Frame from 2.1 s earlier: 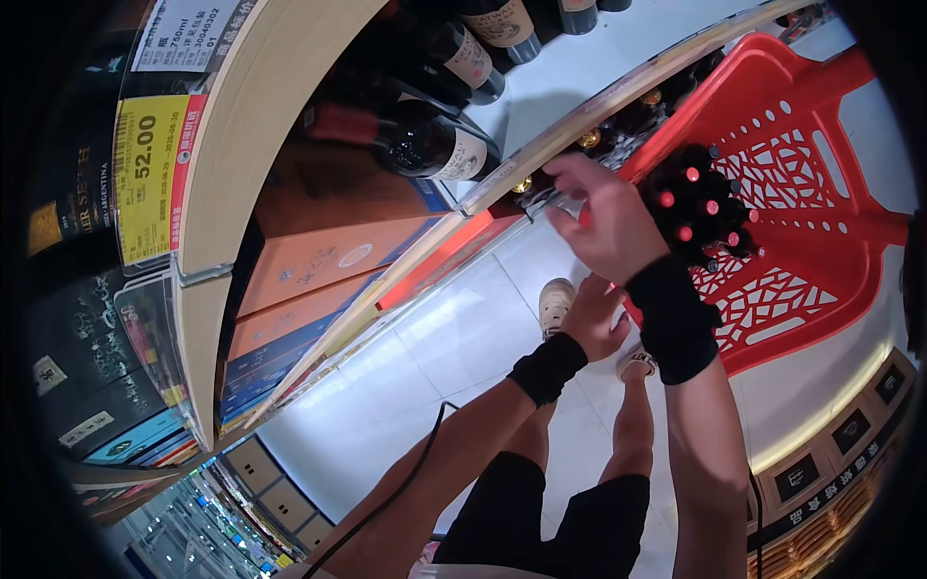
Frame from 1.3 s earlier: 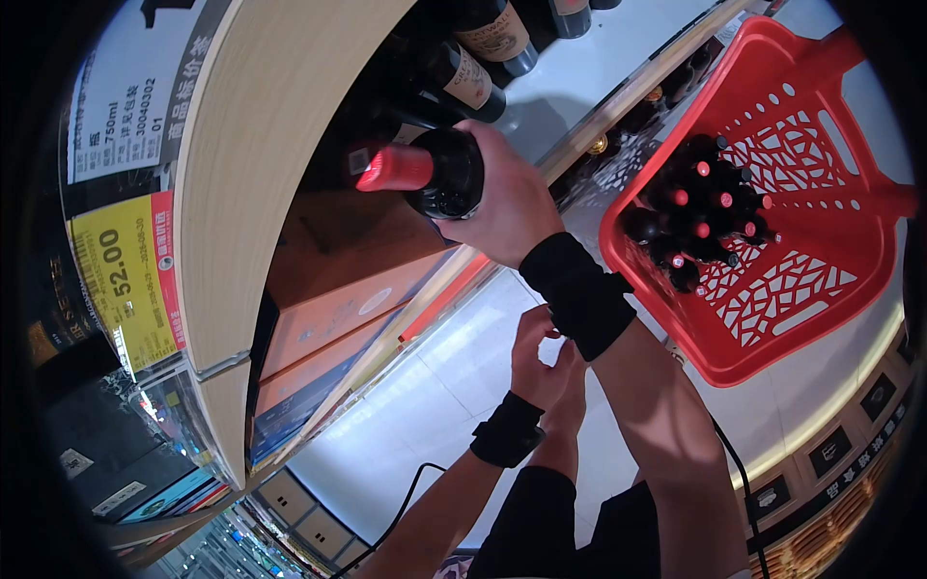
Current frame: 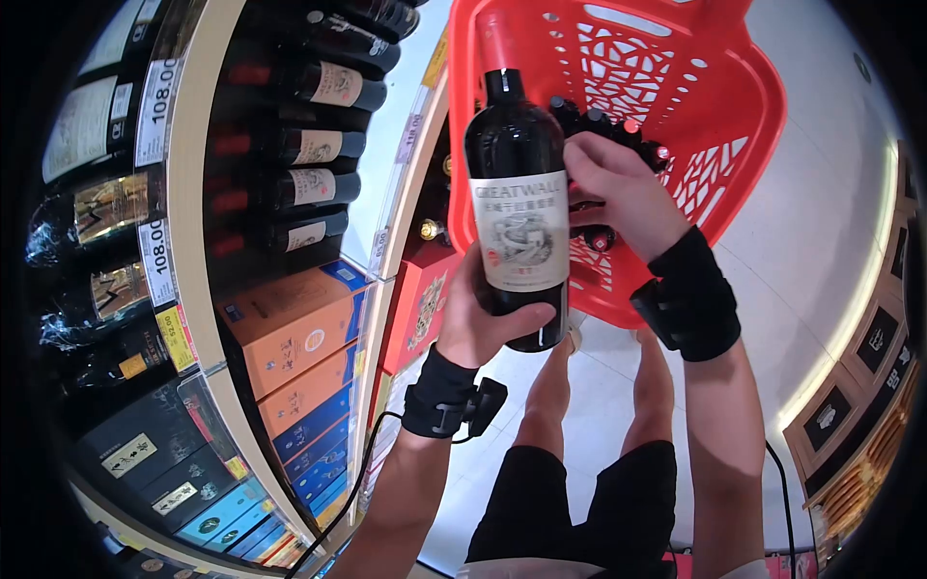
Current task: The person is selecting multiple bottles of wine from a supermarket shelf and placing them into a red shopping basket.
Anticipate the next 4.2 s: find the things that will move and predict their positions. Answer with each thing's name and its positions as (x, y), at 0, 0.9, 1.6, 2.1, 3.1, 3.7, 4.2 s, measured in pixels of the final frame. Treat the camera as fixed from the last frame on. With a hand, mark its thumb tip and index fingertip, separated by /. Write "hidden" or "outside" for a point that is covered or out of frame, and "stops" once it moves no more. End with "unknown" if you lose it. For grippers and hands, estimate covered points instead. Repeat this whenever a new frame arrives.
dark wine bottle with red foil and white Greatwall label: (519, 203) (571, 203) (532, 200) (534, 189) (644, 239) (650, 306) (639, 274)
left hand: (548, 312)/(513, 238) (553, 328)/(584, 256) (430, 301)/(574, 255) (449, 294)/(573, 247) (624, 334)/(593, 242) (595, 325)/(614, 274) (623, 297)/(620, 232)
right hand: (565, 144)/(543, 159) (631, 121)/(575, 126) (581, 107)/(536, 122) (579, 101)/(534, 117) (726, 167)/(705, 149) (719, 335)/(725, 314) (695, 302)/(714, 297)

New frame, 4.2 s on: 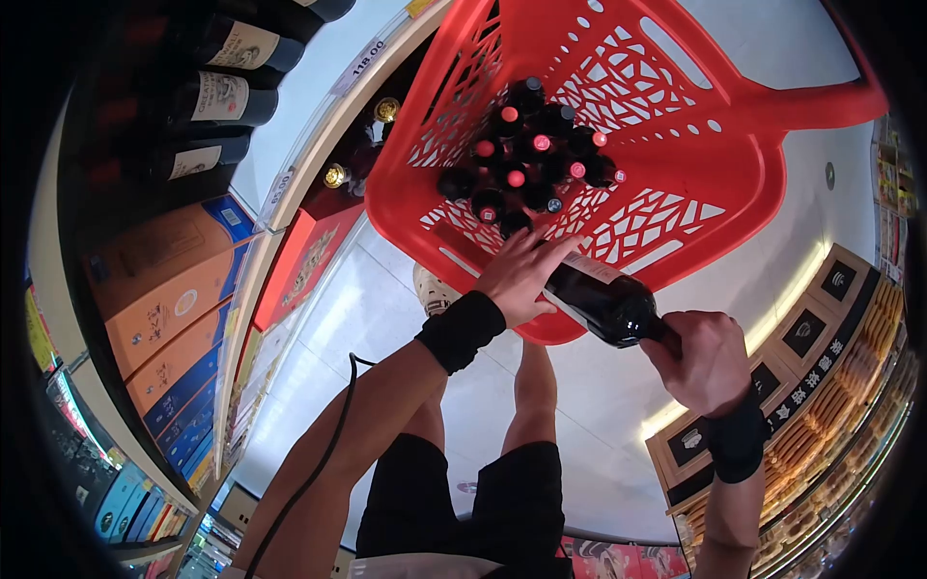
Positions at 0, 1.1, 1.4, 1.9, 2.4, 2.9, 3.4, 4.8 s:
dark wine bottle with red foil and white Greatwall label: (601, 300) (562, 248) (558, 245) (555, 241) (556, 234) stops
left hand: (555, 305)/(577, 238) (494, 274)/(489, 253) (498, 274)/(489, 255) (498, 271)/(488, 256) (498, 271)/(491, 256) (497, 271)/(487, 258) (495, 268)/(487, 254) (489, 277)/(479, 261)
right hand: (656, 347)/(678, 349) (585, 265)/(603, 262) (581, 262)/(597, 253) (571, 254)/(585, 250) (560, 240)/(575, 240) (547, 230)/(567, 235) (591, 228)/(596, 224) (555, 307)/(555, 304)

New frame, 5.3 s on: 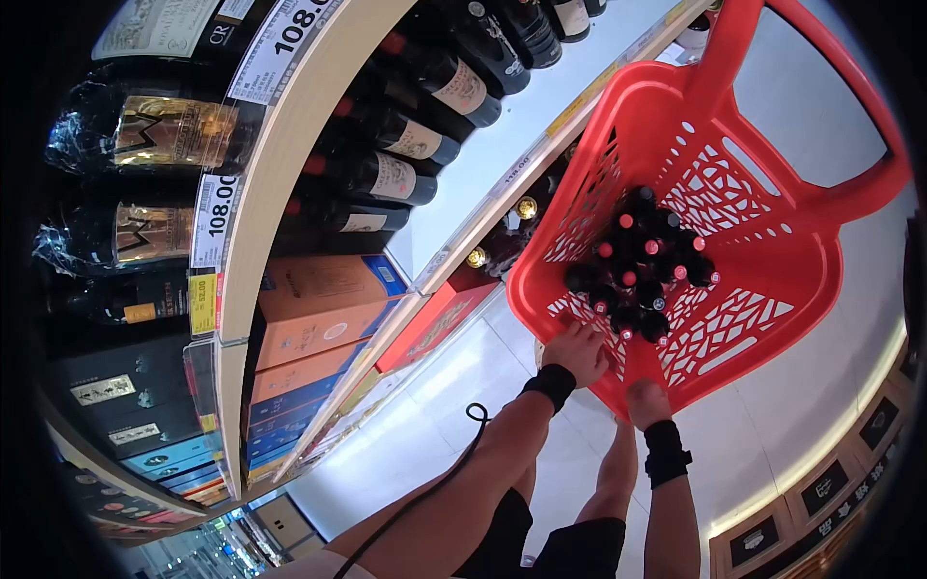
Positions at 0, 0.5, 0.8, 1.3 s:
left hand: (599, 355)/(595, 340) (532, 260)/(529, 252) (459, 123)/(407, 100) (465, 58)/(391, 52)
right hand: (631, 390)/(631, 390) (611, 383)/(612, 383) (612, 373)/(612, 374) (615, 367)/(616, 369)

